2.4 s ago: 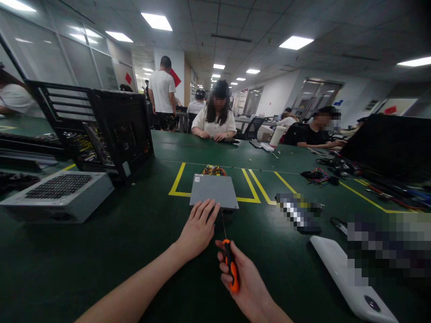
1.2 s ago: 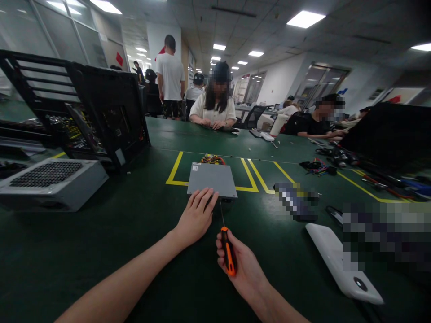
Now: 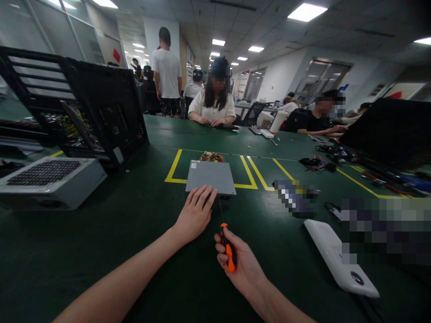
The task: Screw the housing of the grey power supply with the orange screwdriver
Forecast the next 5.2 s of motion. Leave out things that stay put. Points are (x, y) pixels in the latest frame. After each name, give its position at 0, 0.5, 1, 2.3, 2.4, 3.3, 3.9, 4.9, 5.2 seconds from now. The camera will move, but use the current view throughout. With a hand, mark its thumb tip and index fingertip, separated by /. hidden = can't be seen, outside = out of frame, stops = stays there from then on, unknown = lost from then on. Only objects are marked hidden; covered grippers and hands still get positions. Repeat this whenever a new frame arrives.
left hand: (210, 209)/(218, 192) (208, 209)/(218, 191) (206, 210)/(217, 193) (208, 209)/(216, 195) (207, 210)/(216, 200) (208, 207)/(213, 200) (212, 204)/(214, 194) stops
right hand: (224, 227)/(222, 232) (223, 227)/(220, 232) (222, 229)/(221, 236) (224, 229)/(217, 234) (225, 229)/(217, 234) (225, 228)/(219, 233) (223, 241)/(226, 236) (222, 238)/(216, 238) (222, 238)/(217, 239)

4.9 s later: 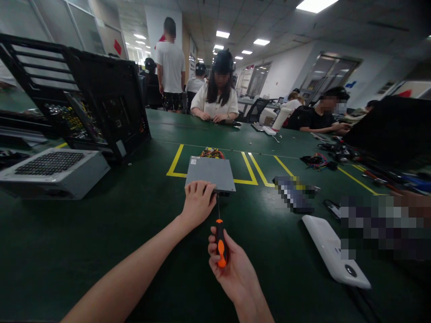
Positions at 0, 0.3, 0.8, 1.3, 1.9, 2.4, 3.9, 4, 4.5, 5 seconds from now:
orange and black screwdriver: (220, 231) (221, 232) (222, 231) (221, 232) (221, 232) (221, 232) (242, 241) (242, 242) (234, 242) (226, 254)
left hand: (213, 195)/(214, 187) (213, 195)/(214, 188) (214, 195)/(214, 188) (214, 195)/(214, 188) (214, 195)/(214, 188) (214, 195)/(214, 188) (217, 210)/(217, 210) (216, 209)/(217, 210) (203, 214)/(208, 213) (197, 214)/(198, 205)
right hand: (222, 230)/(216, 229) (222, 229)/(217, 230) (222, 229)/(216, 227) (222, 230)/(216, 228) (222, 229)/(213, 225) (222, 228)/(219, 230) (243, 239)/(238, 241) (243, 239)/(238, 242) (237, 245)/(229, 242) (229, 263)/(228, 258)

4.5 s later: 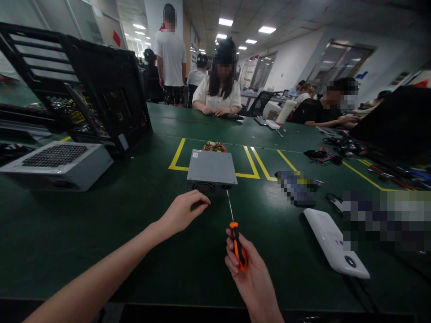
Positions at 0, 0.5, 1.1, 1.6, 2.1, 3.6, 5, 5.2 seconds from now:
orange and black screwdriver: (235, 232) (226, 243) (225, 243) (223, 246) (220, 248) (238, 225) (240, 222) (236, 222)
left hand: (204, 206)/(210, 205) (199, 205)/(200, 197) (198, 206)/(199, 195) (198, 209)/(201, 197) (198, 208)/(199, 208) (203, 210)/(206, 202) (196, 207)/(201, 185) (196, 207)/(201, 185)
right hand: (238, 235)/(230, 232) (230, 251)/(229, 247) (229, 255)/(227, 247) (227, 258)/(225, 248) (220, 253)/(220, 249) (239, 225)/(235, 226) (242, 226)/(238, 224) (239, 224)/(232, 220)

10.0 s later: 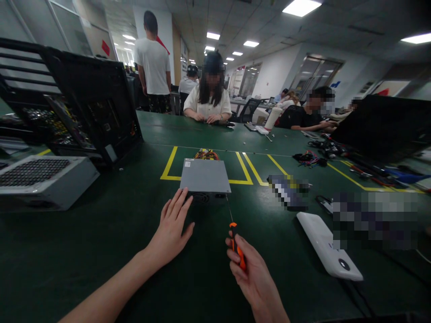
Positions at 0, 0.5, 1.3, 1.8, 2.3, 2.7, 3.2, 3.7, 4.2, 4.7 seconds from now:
orange and black screwdriver: (234, 232) (238, 232) (246, 227) (245, 228) (245, 229) (245, 226) (245, 228) (245, 228) (244, 227) (241, 230)
left hand: (190, 221)/(194, 197) (190, 222)/(194, 198) (204, 220)/(217, 204) (210, 218)/(225, 203) (211, 216)/(226, 201) stops
right hand: (237, 235)/(232, 235) (236, 238)/(239, 230) (247, 243)/(243, 228) (243, 244)/(240, 229) (244, 243)/(246, 233) (249, 243)/(248, 231) (245, 242)/(245, 230) (244, 242)/(244, 231) (249, 239)/(246, 226) (244, 235)/(241, 224)

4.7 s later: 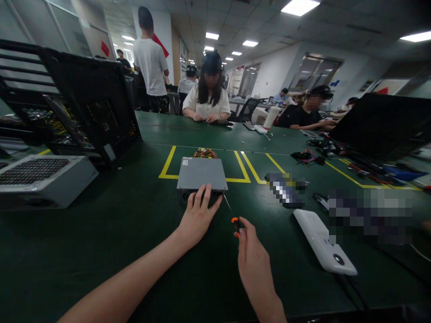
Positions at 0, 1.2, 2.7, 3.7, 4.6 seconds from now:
orange and black screwdriver: (237, 226) (236, 224) (239, 225) (226, 227) (245, 210)
left hand: (209, 211)/(222, 197) (208, 210)/(222, 196) (209, 209)/(223, 196) (204, 213)/(216, 200) (204, 210)/(210, 197)
right hand: (240, 231)/(237, 220) (235, 234)/(236, 219) (240, 237)/(237, 223) (228, 237)/(224, 224) (246, 216)/(245, 202)

